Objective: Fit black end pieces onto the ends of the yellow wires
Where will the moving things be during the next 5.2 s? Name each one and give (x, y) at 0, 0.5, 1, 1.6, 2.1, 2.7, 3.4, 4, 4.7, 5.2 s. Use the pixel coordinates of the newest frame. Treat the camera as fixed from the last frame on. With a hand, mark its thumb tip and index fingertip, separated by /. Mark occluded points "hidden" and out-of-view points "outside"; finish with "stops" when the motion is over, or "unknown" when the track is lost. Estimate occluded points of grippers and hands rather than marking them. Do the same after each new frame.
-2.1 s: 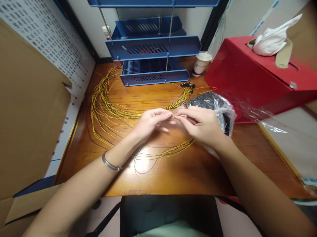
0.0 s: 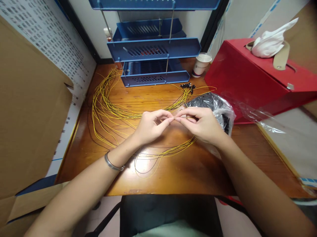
left hand: (174, 120)/(173, 120) (178, 122)/(175, 123) (176, 123)/(176, 124) (177, 121)/(173, 117) (176, 120)/(174, 118) (176, 118)/(174, 118) (179, 118)/(175, 121) (176, 124)/(178, 126) (172, 121)/(175, 117) (173, 121)/(175, 120)

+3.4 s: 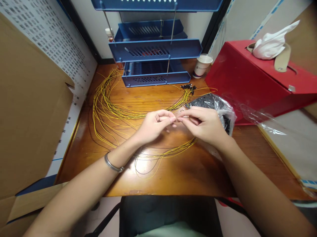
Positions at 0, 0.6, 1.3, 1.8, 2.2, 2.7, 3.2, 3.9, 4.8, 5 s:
left hand: (180, 119)/(176, 121) (177, 125)/(178, 127) (173, 122)/(175, 118) (173, 122)/(175, 120) (173, 121)/(175, 121) (173, 122)/(174, 122) (177, 122)/(175, 124) (177, 122)/(177, 125) (174, 116)/(174, 122) (174, 113)/(171, 120)

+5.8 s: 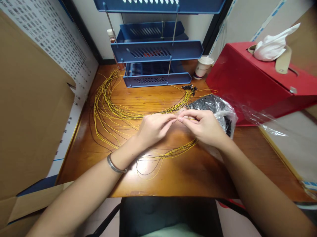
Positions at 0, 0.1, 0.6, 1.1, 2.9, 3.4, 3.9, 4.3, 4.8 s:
yellow and black wires: (173, 153) (173, 153) (173, 153) (173, 153) (178, 115) (178, 115) (175, 151) (177, 150) (178, 150)
left hand: (175, 121)/(177, 120) (174, 121)/(177, 120) (173, 118)/(172, 121) (170, 112)/(169, 117) (221, 118)/(219, 126) (239, 125)/(237, 125) (194, 116)/(192, 115) (169, 146)/(163, 146) (174, 133)/(170, 135)
right hand: (179, 119)/(176, 121) (179, 119)/(176, 121) (180, 118)/(177, 117) (183, 116)/(182, 119) (177, 118)/(178, 117) (178, 118)/(178, 118) (183, 116)/(181, 116) (188, 110)/(187, 113) (185, 112)/(185, 114)

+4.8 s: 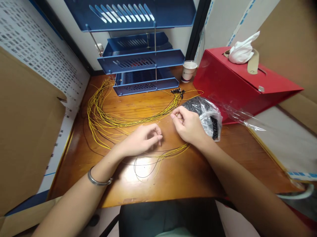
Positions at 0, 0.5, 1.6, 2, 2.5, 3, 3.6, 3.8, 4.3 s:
small black end piece: hidden (153, 123) (155, 121) (156, 121) (157, 123) stops
left hand: (163, 137)/(159, 140) (156, 125)/(156, 124) (154, 123)/(155, 122) (155, 124)/(157, 121) (156, 126)/(158, 124) (157, 127)/(158, 124) (158, 128)/(160, 125) (159, 129)/(160, 125) (157, 127)/(158, 123)
right hand: (173, 116)/(173, 118) (168, 124)/(169, 125) (168, 125)/(170, 127) (169, 124)/(170, 126) (168, 126)/(169, 127) (168, 126)/(168, 127) (167, 126)/(168, 128) (167, 127)/(167, 129) (164, 127)/(164, 123)

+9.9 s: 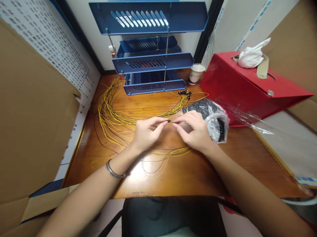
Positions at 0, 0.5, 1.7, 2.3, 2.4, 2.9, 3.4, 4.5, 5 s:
small black end piece: (169, 120) (169, 121) (171, 122) (176, 121) (176, 121) (177, 117) (180, 114) (169, 125) (165, 120)
left hand: (166, 123)/(168, 122) (167, 124)/(169, 122) (166, 124)/(174, 121) (177, 145)/(176, 118) (177, 146)/(176, 118) (172, 139)/(176, 115) (164, 122)/(163, 122) (168, 128)/(171, 124) (167, 122)/(167, 121)
right hand: (175, 124)/(174, 125) (175, 124)/(175, 124) (176, 123)/(175, 125) (177, 122)/(177, 123) (178, 121)/(177, 123) (179, 120)/(178, 121) (185, 115)/(183, 118) (174, 125)/(174, 128) (172, 122)/(171, 126)

